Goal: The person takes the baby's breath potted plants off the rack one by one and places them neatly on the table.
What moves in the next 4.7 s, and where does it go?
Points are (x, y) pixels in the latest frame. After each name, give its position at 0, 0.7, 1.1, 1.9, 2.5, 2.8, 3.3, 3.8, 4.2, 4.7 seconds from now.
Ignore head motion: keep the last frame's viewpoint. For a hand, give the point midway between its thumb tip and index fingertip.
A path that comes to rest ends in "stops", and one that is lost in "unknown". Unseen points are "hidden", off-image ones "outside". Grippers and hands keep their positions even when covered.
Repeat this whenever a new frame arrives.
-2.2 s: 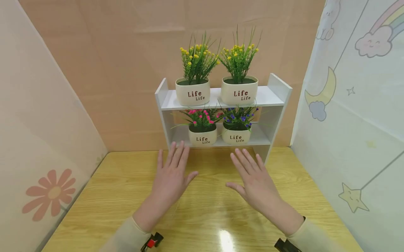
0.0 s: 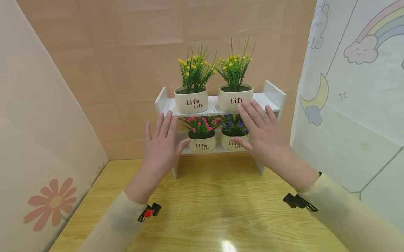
right hand: (239, 121) (246, 98) (248, 87) (244, 85) (243, 86) (242, 86) (242, 85) (241, 86) (243, 85) (249, 83)

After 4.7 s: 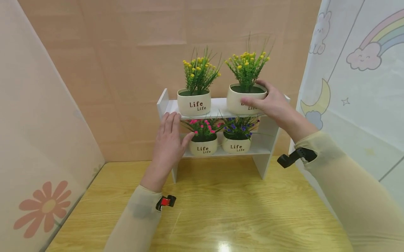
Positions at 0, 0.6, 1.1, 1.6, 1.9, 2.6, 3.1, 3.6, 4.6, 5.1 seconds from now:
yellow baby's breath in cream pot: (247, 93) (256, 95) (265, 106) (271, 121) (275, 130) (284, 146) (289, 155) (292, 162) (293, 174) (294, 178)
right hand: (253, 86) (264, 89) (275, 101) (284, 119) (286, 130) (293, 149) (298, 157) (300, 164) (301, 178) (301, 182)

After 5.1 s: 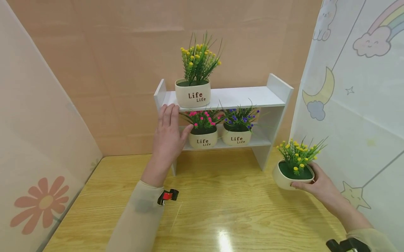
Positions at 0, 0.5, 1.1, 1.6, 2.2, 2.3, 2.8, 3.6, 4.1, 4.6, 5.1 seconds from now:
yellow baby's breath in cream pot: (295, 170) (295, 174) (295, 177) (296, 177) (295, 177) (295, 177) (295, 176) (301, 187) stops
right hand: (302, 174) (305, 175) (307, 179) (306, 180) (307, 179) (306, 179) (309, 177) (325, 159) (319, 143) (295, 123) (258, 101)

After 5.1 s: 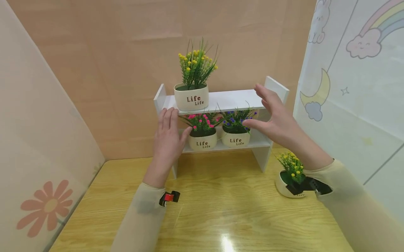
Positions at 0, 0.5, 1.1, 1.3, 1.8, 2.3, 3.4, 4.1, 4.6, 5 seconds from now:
yellow baby's breath in cream pot: (192, 90) (192, 90) (192, 90) (192, 90) (192, 90) (191, 90) (190, 89) (193, 87) (201, 86) (208, 88)
right hand: (254, 103) (231, 90) (219, 86) unknown

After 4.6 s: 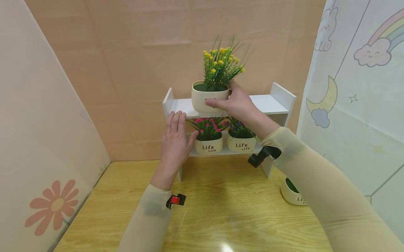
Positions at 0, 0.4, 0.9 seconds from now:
yellow baby's breath in cream pot: (211, 90) (218, 92) (224, 98)
right hand: (216, 90) (225, 93) (232, 99)

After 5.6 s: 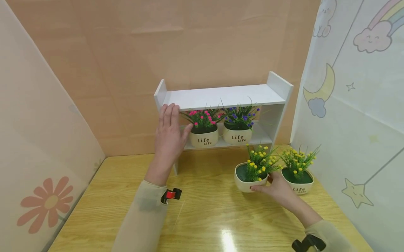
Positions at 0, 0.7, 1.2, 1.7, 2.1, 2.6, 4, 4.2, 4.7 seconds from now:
right hand: (259, 176) (263, 178) (265, 180) (267, 180) (267, 180) (267, 179) (277, 192) (275, 194) (273, 186)

